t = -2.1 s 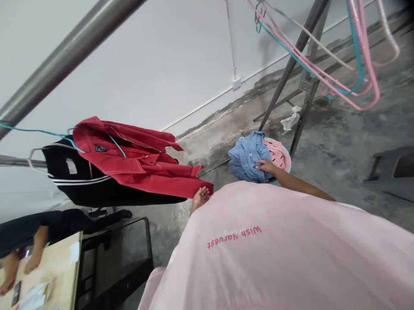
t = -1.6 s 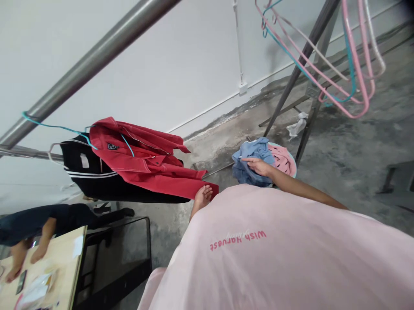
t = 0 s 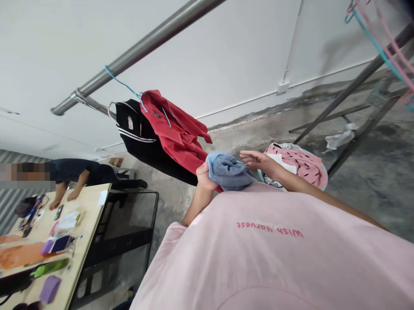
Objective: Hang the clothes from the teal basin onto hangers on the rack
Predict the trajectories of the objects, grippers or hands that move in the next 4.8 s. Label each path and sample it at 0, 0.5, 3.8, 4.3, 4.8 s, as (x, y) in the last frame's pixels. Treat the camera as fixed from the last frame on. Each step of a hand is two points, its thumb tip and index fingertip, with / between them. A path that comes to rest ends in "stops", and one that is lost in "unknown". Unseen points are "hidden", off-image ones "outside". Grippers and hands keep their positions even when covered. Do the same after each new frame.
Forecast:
light blue collared shirt: (228, 171) (229, 172) (224, 177) (214, 174) (213, 169)
pink hanger: hidden hidden (287, 148) (249, 173) (248, 166)
right hand: (246, 165)/(241, 154) (233, 157)/(234, 160) (290, 167)/(295, 170) (268, 177)/(264, 178) (265, 171)/(268, 176)

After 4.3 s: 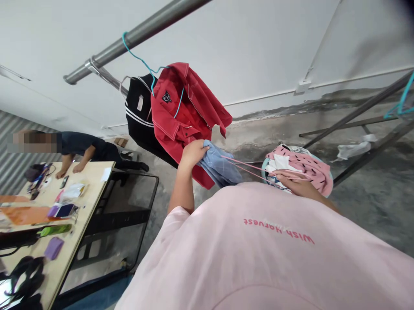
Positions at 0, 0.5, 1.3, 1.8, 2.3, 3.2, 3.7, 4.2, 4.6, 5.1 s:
light blue collared shirt: (220, 165) (221, 160) (229, 157) (273, 112) (253, 128) (232, 144) (230, 145) (229, 148) (228, 153) (225, 166)
pink hanger: (256, 170) (254, 162) (259, 161) (320, 127) (301, 135) (277, 146) (277, 147) (273, 151) (270, 154) (264, 174)
left hand: (209, 148)/(210, 149) (208, 144)/(211, 145) (216, 143)/(218, 142) (239, 160)/(242, 157) (234, 160)/(235, 158) (205, 146)/(203, 144) (206, 144)/(204, 142) (206, 145)/(204, 143) (207, 147)/(204, 145) (216, 152)/(214, 150)
right hand: (275, 176)/(270, 177) (273, 170)/(274, 175) (275, 170)/(279, 177) (311, 137)/(303, 140) unknown

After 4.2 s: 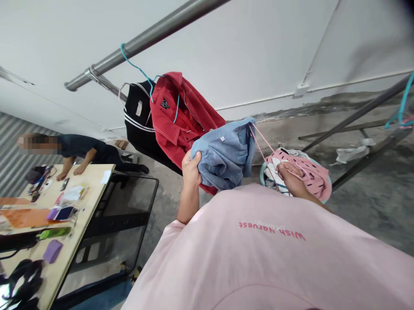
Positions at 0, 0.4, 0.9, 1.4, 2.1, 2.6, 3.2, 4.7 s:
light blue collared shirt: (224, 154) (224, 159) (221, 172) (232, 172) (267, 132) (270, 132) (262, 135) (196, 135)
pink hanger: (269, 157) (266, 160) (260, 180) (256, 168) (267, 145) (276, 125) (266, 134) (179, 79)
left hand: (202, 152)/(200, 149) (202, 153)/(200, 151) (211, 159)/(210, 156) (238, 181)/(234, 182) (231, 171)/(238, 168) (247, 188)/(252, 173) (238, 180)/(235, 167) (177, 103)/(179, 101)

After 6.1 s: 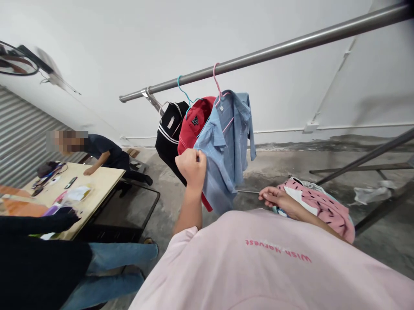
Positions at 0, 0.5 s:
left hand: (200, 153)/(200, 162) (210, 155)/(204, 147)
right hand: (261, 194)/(260, 195) (273, 197)/(272, 199)

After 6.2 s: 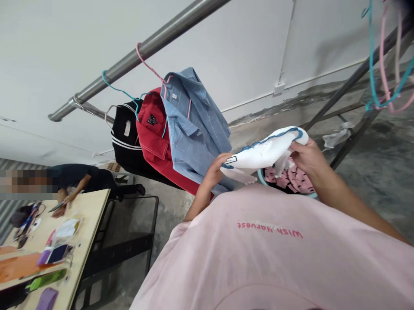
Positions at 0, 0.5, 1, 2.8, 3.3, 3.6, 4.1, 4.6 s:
white garment with blue trim: (264, 153) (264, 157) (267, 157) (230, 172) (236, 171) (232, 171) (234, 166) (234, 172)
teal hanger: (382, 65) (382, 65) (382, 65) outside outside (370, 17) (312, 119) (307, 117)
left hand: (232, 165)/(233, 159) (227, 156)/(226, 149) (228, 160)/(231, 150) (229, 165)/(227, 160) (227, 163)/(225, 157) (227, 163)/(226, 157) (227, 150)/(228, 140) (241, 144)/(239, 133)
right hand: (286, 143)/(290, 136) (301, 141)/(303, 135) unknown

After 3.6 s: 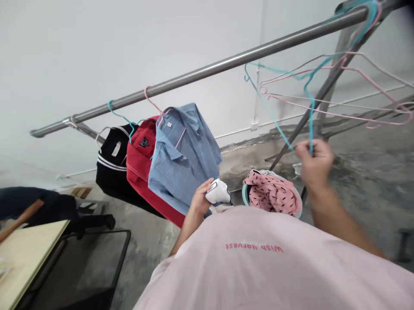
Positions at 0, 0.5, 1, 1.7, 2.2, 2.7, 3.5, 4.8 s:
white garment with blue trim: (218, 193) (219, 187) (219, 192) (233, 178) (218, 187) (231, 184) (236, 184) (243, 185)
teal hanger: (294, 95) (274, 149) (270, 148) (273, 173) (286, 151) (252, 178) (251, 183) (257, 173)
left hand: (213, 184)/(213, 179) (213, 172)/(214, 163) (225, 166)/(223, 158) (210, 175)/(212, 170) (219, 164)/(225, 163) (223, 167)/(228, 164) (216, 168)/(224, 166) (211, 163)/(217, 161)
right hand: (296, 145)/(298, 146) (285, 157)/(284, 151) (289, 166)/(280, 174) (270, 172)/(268, 171) (312, 168)/(298, 173) (253, 176)/(250, 178) (247, 183)/(247, 184) (258, 174)/(260, 178)

